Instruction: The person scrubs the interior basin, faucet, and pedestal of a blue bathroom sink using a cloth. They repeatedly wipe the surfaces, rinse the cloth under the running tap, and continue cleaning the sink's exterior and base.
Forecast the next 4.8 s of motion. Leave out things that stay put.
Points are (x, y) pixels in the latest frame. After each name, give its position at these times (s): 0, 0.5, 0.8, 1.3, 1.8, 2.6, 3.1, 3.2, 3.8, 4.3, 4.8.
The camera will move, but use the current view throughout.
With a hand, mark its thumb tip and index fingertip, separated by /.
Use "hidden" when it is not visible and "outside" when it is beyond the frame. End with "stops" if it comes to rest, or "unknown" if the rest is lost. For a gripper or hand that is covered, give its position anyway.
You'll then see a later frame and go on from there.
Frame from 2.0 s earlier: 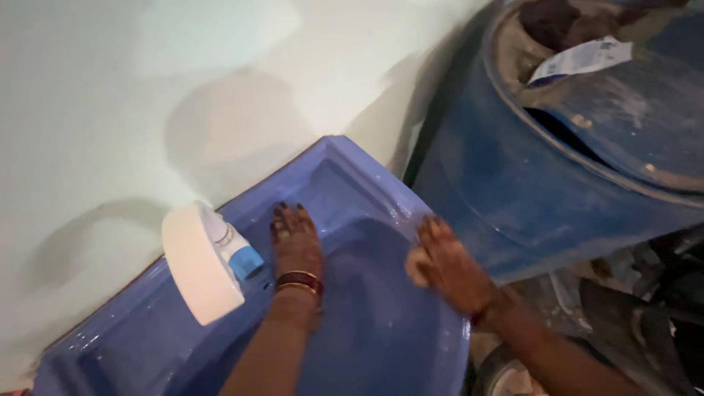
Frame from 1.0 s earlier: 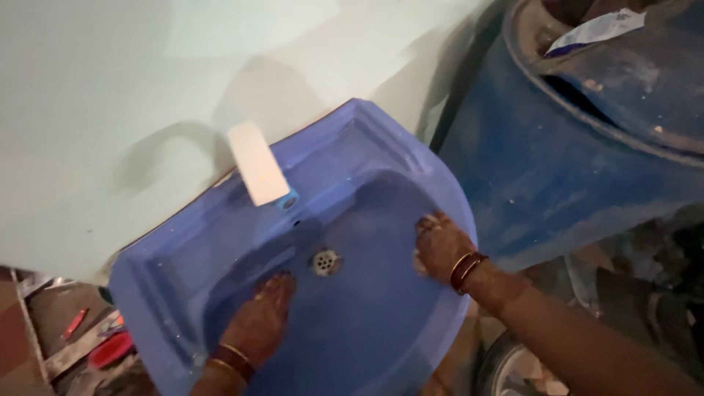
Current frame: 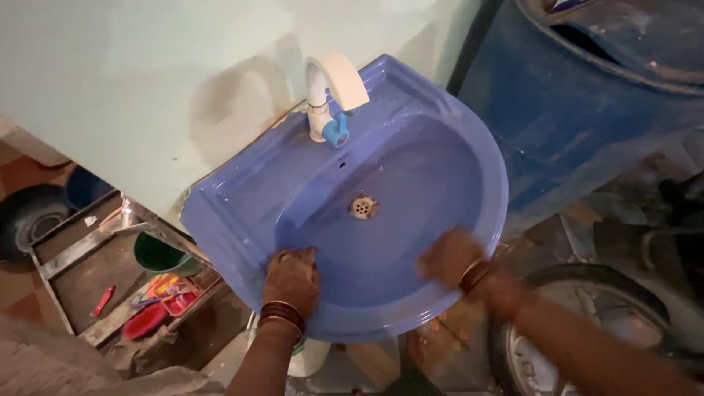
small beige cloth: (427, 266) (426, 299) (439, 260) (400, 291) (330, 291) (316, 193) (250, 206) (276, 190) (242, 210) (223, 205) (202, 238)
left hand: (313, 266)/(313, 249) (315, 268)/(313, 252) (315, 270)/(311, 250) (298, 266)/(283, 231) (289, 255)/(265, 225) (255, 234)/(220, 217) (249, 238)/(219, 214) (248, 236)/(218, 215) (242, 229)/(212, 216) (229, 233)/(192, 233) (234, 236)/(209, 229)
right hand: (425, 266)/(428, 262) (421, 303)/(423, 301) (438, 264)/(438, 262) (398, 296)/(400, 294) (331, 295)/(329, 296) (318, 193)/(325, 187) (262, 220)/(252, 204) (279, 207)/(278, 201) (256, 226)/(237, 210) (228, 221)/(217, 200) (239, 216)/(223, 223)

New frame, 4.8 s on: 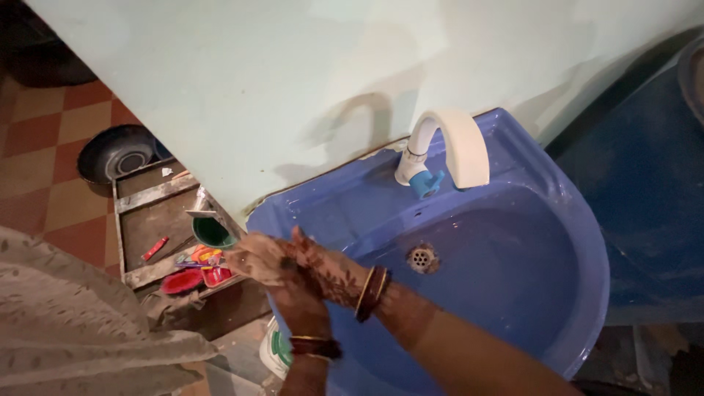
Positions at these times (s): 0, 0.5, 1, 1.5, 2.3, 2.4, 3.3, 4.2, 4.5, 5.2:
small beige cloth: (253, 257) (273, 257) (274, 226) (288, 248) (288, 241) (289, 233) (291, 242) (298, 282) (195, 259) (214, 218)
left hand: (285, 266)/(263, 245) (303, 271)/(263, 246) (281, 226)/(270, 205) (299, 250)/(268, 230) (297, 239)/(258, 224) (293, 227)/(253, 213) (291, 237)/(254, 229) (296, 283)/(290, 256) (188, 251)/(192, 252) (212, 211)/(213, 221)
right hand: (296, 249)/(279, 246) (311, 257)/(307, 233) (317, 263)/(307, 251) (315, 262)/(305, 237) (323, 262)/(311, 245) (322, 260)/(312, 241) (324, 252)/(313, 231) (295, 242)/(302, 219) (245, 264)/(256, 228) (243, 265)/(252, 240)

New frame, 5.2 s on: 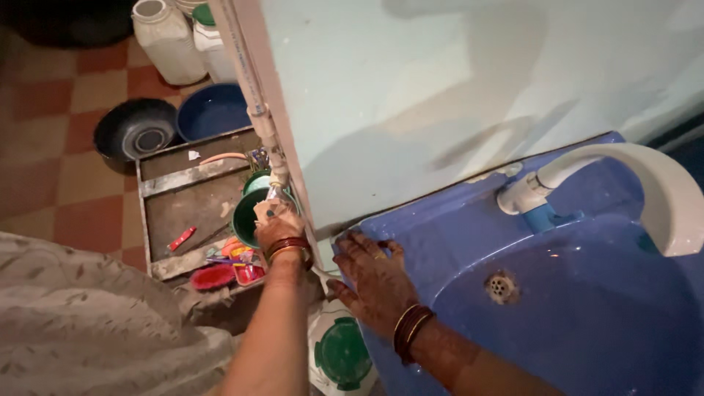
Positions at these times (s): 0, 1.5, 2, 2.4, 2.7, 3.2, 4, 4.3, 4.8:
small beige cloth: (273, 215) (274, 229) (249, 243) (273, 236) (281, 241) (265, 213) (253, 221) (267, 219) (287, 260)
left hand: (273, 208)/(271, 217) (269, 223)/(264, 236) (253, 233)/(252, 234) (271, 224)/(272, 239) (274, 225)/(267, 243) (268, 233)/(272, 207) (248, 230)/(247, 215) (272, 237)/(252, 218) (286, 269)/(288, 258)
right hand: (333, 288)/(338, 257) (335, 283)/(340, 259) (334, 282)/(337, 258) (336, 278)/(337, 258) (334, 275)/(335, 257) (333, 277)/(334, 259) (336, 275)/(338, 261) (335, 273)/(337, 263) (351, 267)/(344, 241)

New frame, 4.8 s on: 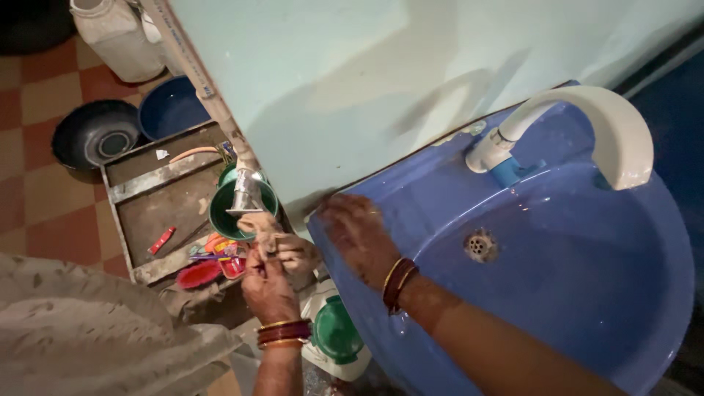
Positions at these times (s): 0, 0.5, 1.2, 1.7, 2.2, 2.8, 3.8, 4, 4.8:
small beige cloth: (269, 238) (365, 249) (399, 247) (440, 203) (432, 185) (432, 175) (333, 203) (353, 235) (368, 347)
left hand: (269, 246)/(270, 236) (366, 279)/(353, 241) (379, 271)/(388, 232) (363, 244)/(323, 213) (362, 245)/(324, 214) (363, 244)/(322, 214) (293, 254)/(280, 231) (297, 264)/(282, 235) (350, 295)/(327, 250)
right hand: (332, 237)/(323, 213) (391, 236)/(389, 209) (403, 237)/(395, 206) (434, 195)/(445, 162) (422, 202)/(422, 175) (435, 196)/(425, 183) (321, 250)/(302, 221) (346, 296)/(325, 278) (366, 392)/(355, 356)

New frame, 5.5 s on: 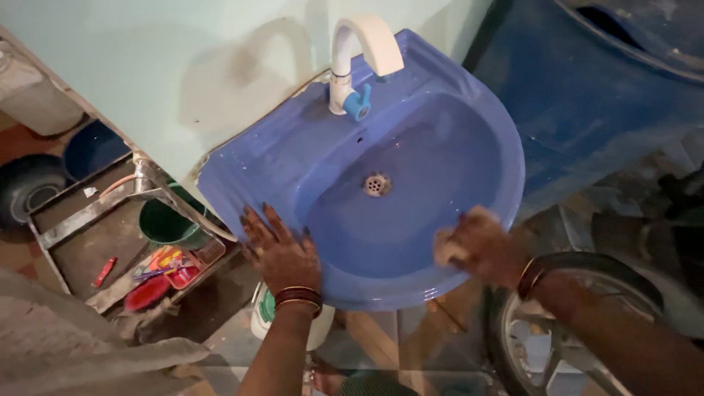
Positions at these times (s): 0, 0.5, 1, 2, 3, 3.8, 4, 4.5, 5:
small beige cloth: (459, 241) (371, 275) (494, 200) (494, 217) (503, 213) (499, 211) (503, 168) (495, 218) (502, 202)
left hand: (303, 228)/(260, 201) (305, 230)/(267, 203) (307, 233)/(268, 204) (309, 234)/(268, 204) (485, 280)/(476, 228) (489, 271)/(474, 227) (488, 271)/(473, 227) (490, 273)/(468, 229) (471, 262)/(457, 221)
right hand: (446, 268)/(435, 246) (361, 283)/(368, 263) (477, 231)/(469, 211) (477, 239)/(482, 220) (486, 237)/(492, 204) (481, 239)/(485, 205) (491, 197)/(488, 170) (478, 240)/(492, 210) (487, 227)/(492, 200)

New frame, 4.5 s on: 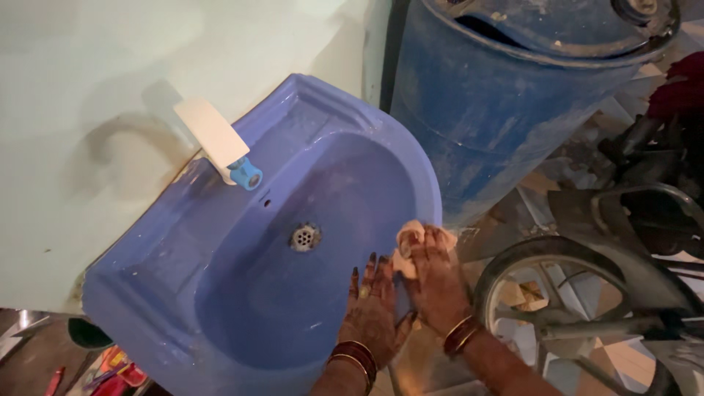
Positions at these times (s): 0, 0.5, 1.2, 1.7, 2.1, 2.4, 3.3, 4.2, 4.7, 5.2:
small beige cloth: (419, 244) (420, 229) (411, 251) (405, 260) (331, 335) (278, 313) (224, 202) (225, 197) (228, 224) (228, 380)
left hand: (413, 313)/(388, 267) (395, 303)/(374, 261) (350, 315)/(322, 280) (338, 335)/(323, 294) (210, 328)/(192, 280) (186, 301)/(166, 257) (179, 294)/(159, 247) (179, 289)/(154, 244) (175, 288)/(155, 245) (175, 280)/(140, 248)
right hand: (407, 271)/(415, 237) (410, 258)/(409, 228) (391, 279)/(398, 246) (397, 290)/(394, 265) (324, 360)/(317, 346) (276, 323)/(288, 319) (226, 220)/(220, 196) (226, 217)/(217, 198) (236, 248)/(232, 225) outside/(225, 362)

